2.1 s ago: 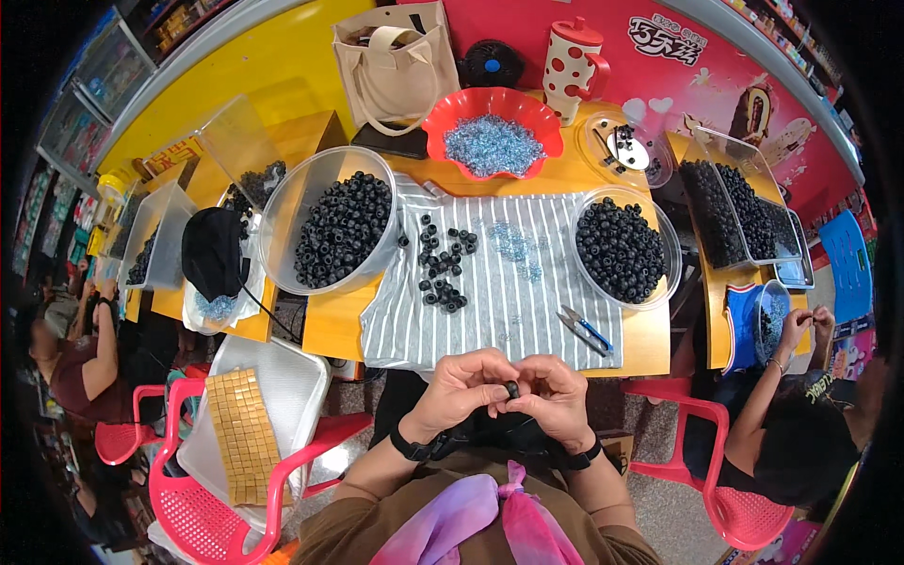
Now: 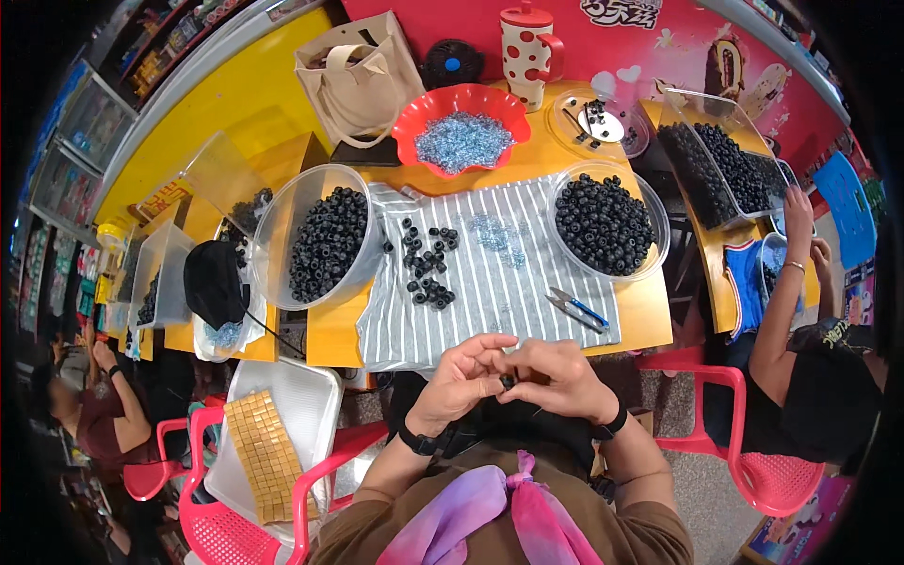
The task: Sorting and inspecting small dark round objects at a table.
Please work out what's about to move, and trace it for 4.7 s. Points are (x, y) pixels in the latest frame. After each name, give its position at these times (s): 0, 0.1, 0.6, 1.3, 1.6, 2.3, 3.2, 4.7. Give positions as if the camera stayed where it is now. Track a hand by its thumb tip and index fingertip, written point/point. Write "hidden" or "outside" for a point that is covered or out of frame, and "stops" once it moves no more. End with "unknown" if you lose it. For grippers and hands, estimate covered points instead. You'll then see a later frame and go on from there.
small black round plastic part: (507, 380) (503, 370) (467, 336) (477, 359) (501, 355) (499, 351) hidden hidden
small black round plastic part: hidden hidden hidden hidden hidden hidden (452, 306) (483, 356)
left hand: (502, 388)/(513, 342) (501, 373)/(505, 331) (469, 340)/(467, 333) (484, 359)/(482, 352) (499, 355)/(495, 335) (496, 359)/(501, 338) (450, 315)/(449, 301) (483, 364)/(481, 353)
right hand: (504, 398)/(505, 370) (502, 389)/(503, 360) (519, 337)/(523, 328) (493, 359)/(496, 348) (516, 353)/(518, 343) (509, 355)/(508, 339) (519, 336)/(520, 332) (486, 358)/(494, 356)

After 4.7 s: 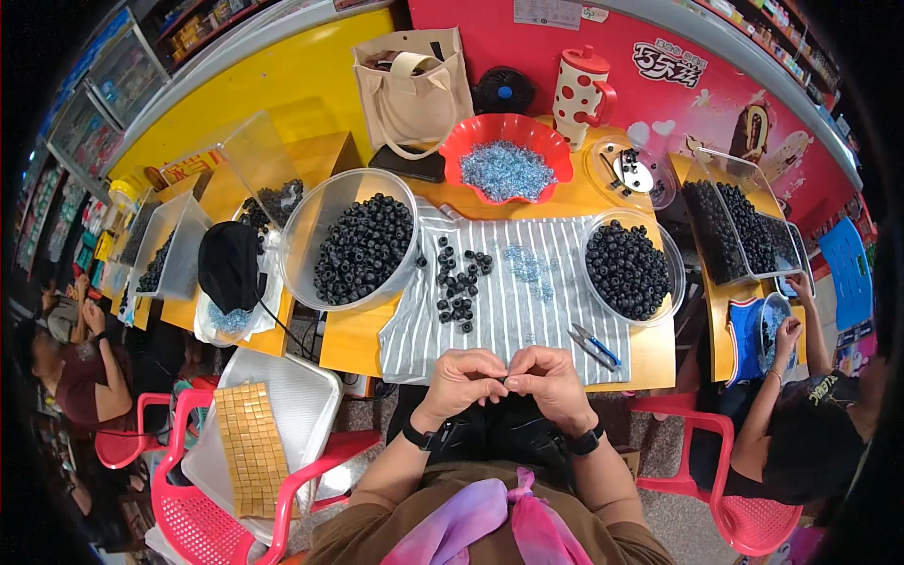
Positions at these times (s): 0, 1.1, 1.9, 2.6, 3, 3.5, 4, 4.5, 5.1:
small black round plastic part: (504, 380) (452, 338) (460, 335) (513, 346) (515, 349) (517, 350) (518, 354) (519, 357) (520, 380)
left hand: (502, 387)/(503, 377) (435, 337)/(449, 327) (452, 340)/(460, 324) (506, 347)/(516, 333) (509, 350)/(518, 338) (509, 351)/(515, 339) (512, 353)/(519, 343) (512, 355)/(517, 328) (514, 375)/(524, 331)
right hand: (508, 381)/(516, 381) (474, 259)/(472, 255) (491, 351)/(490, 344) (532, 358)/(531, 342) (531, 358)/(532, 347) (529, 360)/(529, 350) (530, 363)/(530, 353) (526, 365)/(523, 343) (520, 387)/(512, 372)

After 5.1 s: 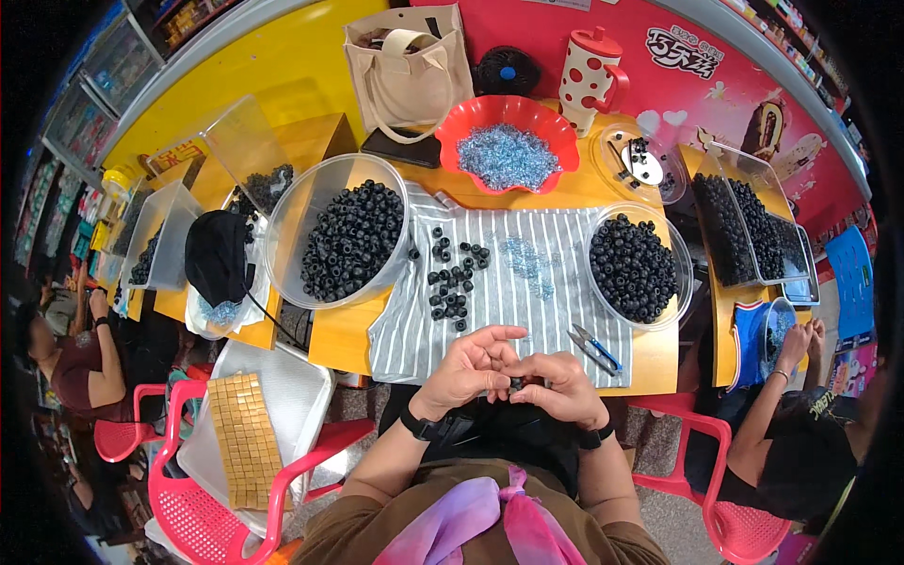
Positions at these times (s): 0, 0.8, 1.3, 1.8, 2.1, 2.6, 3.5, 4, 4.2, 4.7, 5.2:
blue-handled thread snips: (596, 349) (596, 349) (596, 349) (596, 349) (596, 349) (596, 349) (596, 349) (589, 341) (589, 341) (565, 347) (509, 362)
small black round plastic part: (516, 383) (515, 382) (514, 386) (540, 360) (557, 351) (583, 338) hidden hidden hidden hidden hidden
small black round plastic part: hidden hidden hidden hidden hidden (459, 320) (486, 341) (488, 347) (489, 349) (476, 344) (478, 346)
left hand: (509, 378)/(522, 331) (510, 379)/(524, 337) (512, 386)/(528, 347) (515, 366)/(527, 334) (487, 335)/(488, 319) (459, 326)/(461, 309) (485, 350)/(487, 326) (487, 353)/(490, 340) (486, 356)/(492, 343) (472, 353)/(479, 336) (474, 353)/(483, 336)
right hand: (515, 391)/(508, 375) (509, 395)/(506, 375) (511, 399)/(511, 384) (563, 357)/(560, 357) (576, 330)/(576, 325) (616, 341)/(617, 336) (606, 318)/(608, 307) (593, 349)/(600, 341) (592, 347)/(599, 351) (566, 354)/(564, 337) (513, 372)/(510, 362)

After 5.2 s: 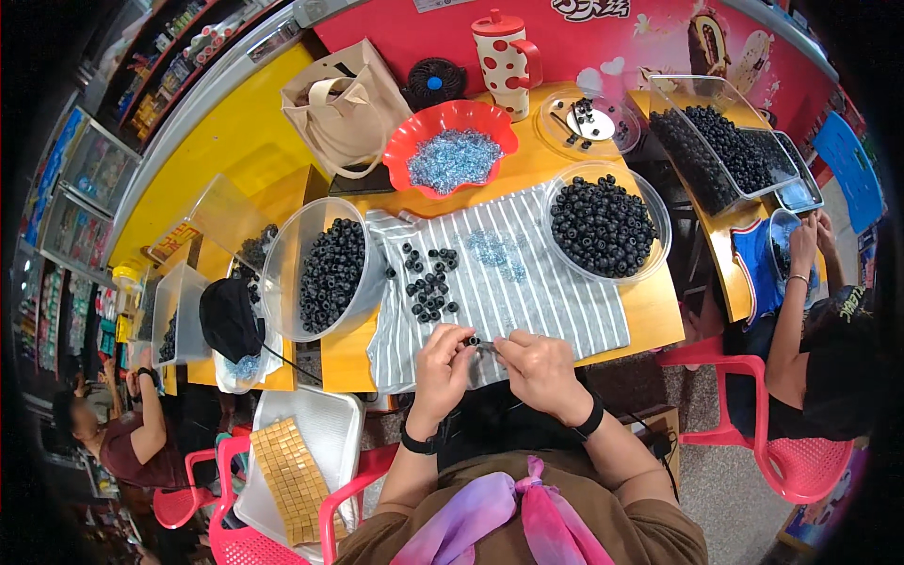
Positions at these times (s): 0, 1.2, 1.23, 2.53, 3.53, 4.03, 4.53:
blue-handled thread snips: (499, 349) (568, 330) (568, 330) (560, 323) stops
small black round plastic part: (470, 342) (460, 356) (461, 357) (439, 383) (494, 350) stops
left hand: (469, 349)/(472, 331) (448, 359)/(460, 341) (448, 359)/(461, 341) (428, 379)/(444, 374) (477, 344)/(489, 339) (482, 348)/(495, 340) (482, 353)/(497, 346)
right hand: (508, 358)/(503, 350) (525, 331)/(526, 320) (522, 330)/(523, 322) (493, 366)/(495, 356) (505, 358)/(502, 350) (506, 358)/(505, 355) (507, 360)/(505, 359)

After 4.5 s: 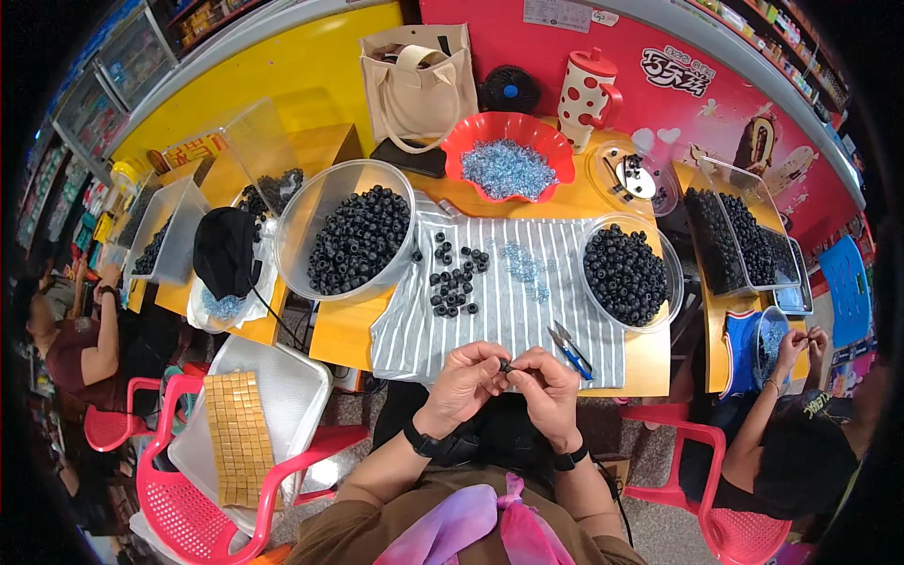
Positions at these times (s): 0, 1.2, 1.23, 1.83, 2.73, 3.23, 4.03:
left hand: (489, 360)/(503, 357) (507, 360)/(513, 355) (506, 361)/(512, 356) (501, 367)/(509, 359) (497, 364)/(495, 313) (503, 378)/(516, 354) (499, 360)/(494, 354)
right hand: (513, 373)/(512, 372) (518, 367)/(526, 367) (517, 367)/(525, 368) (524, 366)/(521, 362) (502, 382)/(497, 359) (545, 368)/(544, 359) (482, 312)/(484, 296)

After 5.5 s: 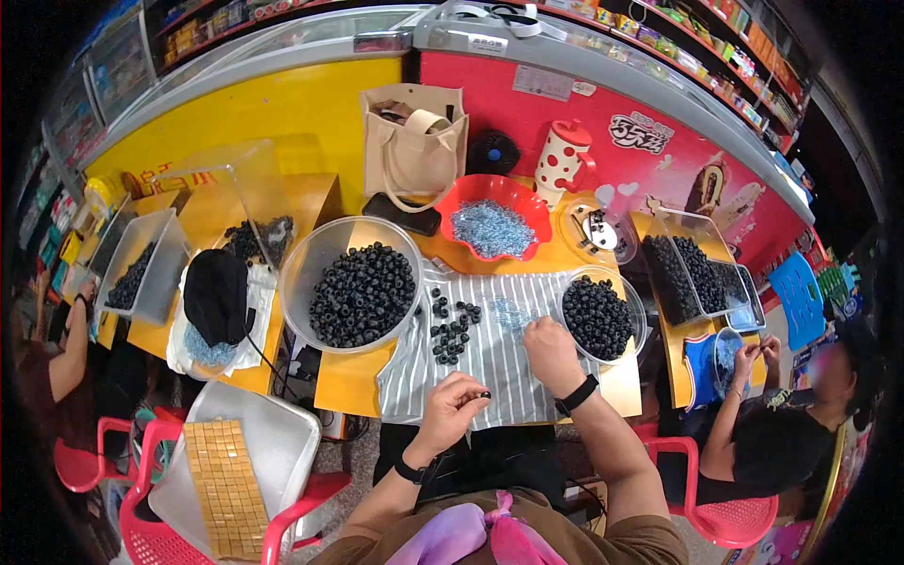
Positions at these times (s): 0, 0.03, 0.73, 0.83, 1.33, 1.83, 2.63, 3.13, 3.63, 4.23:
left hand: (484, 400)/(485, 393) (485, 400)/(486, 392) (482, 395)/(486, 383) (484, 397)/(488, 385) (484, 395)/(487, 385) (482, 386)/(487, 373) (494, 389)/(498, 380) (466, 404)/(472, 394) (346, 363)/(344, 346) (358, 369)/(359, 354)
right hand: (540, 344)/(537, 337) (541, 344)/(538, 338) (504, 393)/(501, 387) (503, 392)/(500, 384) (495, 400)/(496, 393) (524, 346)/(525, 335) (463, 317)/(458, 309) (383, 298)/(381, 297) (369, 344)/(359, 316) (362, 332)/(357, 319)

